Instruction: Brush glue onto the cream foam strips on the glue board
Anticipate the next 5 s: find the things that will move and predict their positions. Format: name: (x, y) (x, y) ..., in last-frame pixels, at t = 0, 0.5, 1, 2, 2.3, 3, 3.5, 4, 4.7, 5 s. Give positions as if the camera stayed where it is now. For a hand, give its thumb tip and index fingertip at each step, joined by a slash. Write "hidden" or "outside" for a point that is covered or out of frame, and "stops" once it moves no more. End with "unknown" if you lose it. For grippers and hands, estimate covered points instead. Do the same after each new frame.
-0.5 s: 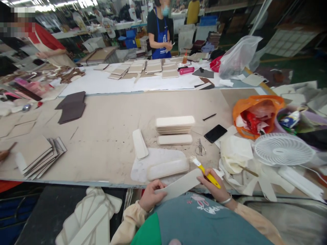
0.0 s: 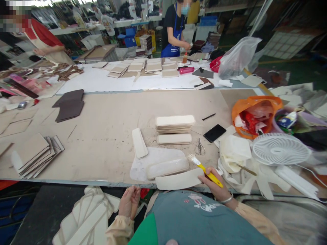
yellow-handled glue brush: (207, 171) (201, 170) (199, 168) (190, 160) (190, 160) (190, 157) (190, 157) (216, 149) (237, 163) (248, 165)
cream foam strip: (180, 180) (172, 182) (172, 176) (166, 165) (166, 165) (166, 164) (166, 164) (186, 168) (206, 188) (216, 196)
beige rounded backing panel: (168, 168) (168, 168) (168, 168) (168, 168) (168, 168) (168, 168) (166, 169) (184, 169) (201, 186) (208, 192)
left hand: (135, 188)/(133, 188) (140, 183)/(141, 180) (142, 178)/(141, 175) (150, 168)/(147, 166) (150, 168)/(148, 166) (150, 167)/(148, 166) (152, 167)/(150, 160) (177, 168)/(176, 168) (187, 192)/(186, 182) (192, 199)/(190, 186)
right hand: (201, 178)/(207, 176) (196, 176)/(201, 174) (193, 173)/(199, 171) (186, 162)/(188, 163) (186, 162)/(187, 162) (186, 162)/(187, 159) (184, 163)/(190, 160) (208, 155)/(216, 151) (229, 167)/(236, 164) (237, 170)/(243, 165)

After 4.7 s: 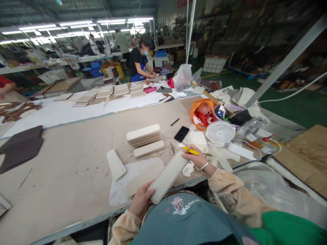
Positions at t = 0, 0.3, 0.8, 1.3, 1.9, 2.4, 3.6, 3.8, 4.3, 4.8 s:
yellow-handled glue brush: (189, 150) (194, 149) (196, 148) (186, 146) (168, 139) (165, 138) (137, 179) (135, 182) (136, 179) (157, 167)
cream foam strip: (168, 177) (172, 179) (174, 178) (164, 170) (148, 148) stops
beige rounded backing panel: (168, 178) (173, 180) (175, 179) (165, 171) (148, 149) (148, 146) hidden hidden hidden hidden
left hand: (157, 188)/(159, 182) (159, 191)/(161, 183) (161, 192)/(161, 183) (151, 181)/(147, 181) (138, 151)/(134, 154) (137, 148)/(135, 149) (134, 197)/(127, 180) (134, 197)/(128, 181) (133, 196)/(128, 181) (133, 194)/(129, 181)
right hand: (183, 155)/(189, 151) (187, 155)/(192, 150) (189, 154)/(194, 149) (181, 152)/(186, 148) (162, 141)/(166, 141) (160, 139)/(163, 139) (137, 181)/(134, 183) (136, 185)/(132, 185) (134, 182)/(132, 185) (157, 169)/(154, 170)

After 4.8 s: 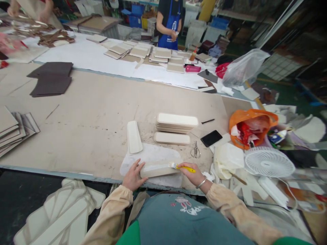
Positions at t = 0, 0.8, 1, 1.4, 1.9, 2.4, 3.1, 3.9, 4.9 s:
yellow-handled glue brush: (183, 167) (161, 174) (175, 174) (192, 172) (173, 168) (172, 170) (188, 168) (192, 166) (183, 166)
right hand: (182, 169)/(178, 168) (160, 177)/(155, 177) (173, 176)/(168, 176) (189, 173)/(185, 171) (171, 170)/(167, 169) (171, 173)/(168, 171) (185, 169)/(182, 167) (192, 167)/(189, 165) (182, 167)/(179, 166)

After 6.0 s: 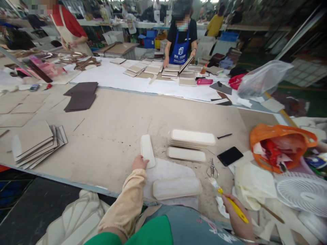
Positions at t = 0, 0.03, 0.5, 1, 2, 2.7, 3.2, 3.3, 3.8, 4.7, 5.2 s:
yellow-handled glue brush: (228, 200) (228, 200) (234, 199) (234, 203) (206, 185) (205, 184) (192, 192) (187, 192) (214, 195) (259, 218) (287, 238)
cream foam strip: (147, 150) (147, 150) (147, 149) (197, 217) (179, 189) (178, 188) (177, 189) (177, 189) (184, 189) (221, 213) (236, 234)
beige rounded backing panel: (177, 188) (177, 188) (177, 188) (177, 188) (177, 188) (177, 188) (177, 188) (177, 188) (182, 190) (211, 206) (226, 226)
left hand: (147, 160)/(143, 158) (147, 160)/(143, 158) (140, 158)/(139, 158) (176, 211)/(174, 214) (158, 188)/(155, 184) (158, 186)/(153, 183) (158, 187)/(154, 184) (158, 186)/(154, 184) (164, 187)/(160, 187) (185, 190)/(183, 183) (197, 214)/(194, 206)
right hand: (224, 198)/(224, 196) (224, 198)/(224, 196) (230, 200)/(227, 194) (231, 208)/(230, 203) (201, 188)/(203, 189) (199, 186)/(202, 186) (190, 196)/(189, 195) (186, 198)/(185, 195) (208, 198)/(210, 196) (247, 216)/(248, 213) (273, 237)/(274, 229)

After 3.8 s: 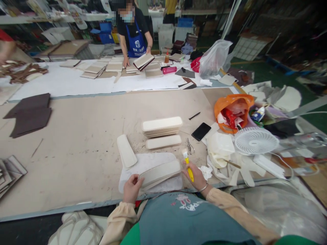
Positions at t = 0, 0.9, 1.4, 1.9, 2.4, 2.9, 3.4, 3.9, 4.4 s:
yellow-handled glue brush: (189, 167) (215, 171) (232, 177) (236, 178) (235, 177) (243, 176) (229, 165) (207, 153) (189, 141)
cream foam strip: (160, 172) (174, 173) (186, 181) (192, 184) (192, 185) (196, 187) (186, 177) (176, 161) (164, 145)
beige rounded backing panel: (160, 174) (178, 177) (192, 188) (198, 192) (198, 193) (204, 194) (191, 182) (177, 163) (164, 145)
left hand: (144, 178)/(141, 179) (152, 172)/(151, 167) (167, 188)/(166, 183) (177, 200)/(171, 188) (184, 204)/(172, 187) (185, 205)/(172, 188) (174, 191)/(166, 178) (158, 170)/(158, 164) (147, 146)/(148, 149)
right hand: (185, 172)/(186, 170) (206, 173)/(209, 171) (222, 180)/(225, 175) (225, 182)/(229, 177) (228, 183)/(231, 178) (235, 182)/(238, 178) (219, 169)/(224, 167) (200, 156)/(204, 156) (182, 141)/(187, 141)

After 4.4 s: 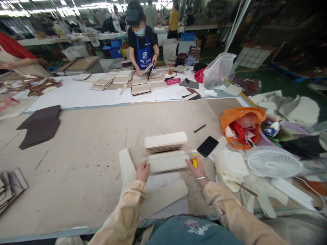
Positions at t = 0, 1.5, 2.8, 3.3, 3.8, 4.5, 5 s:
yellow-handled glue brush: (195, 160) (263, 201) hidden (230, 203) (160, 207) (165, 201) (193, 189)
left hand: (149, 163)/(150, 167) (149, 212)/(146, 193) (151, 222)/(143, 202) stops
right hand: (187, 160)/(192, 161) (257, 199)/(252, 196) unknown

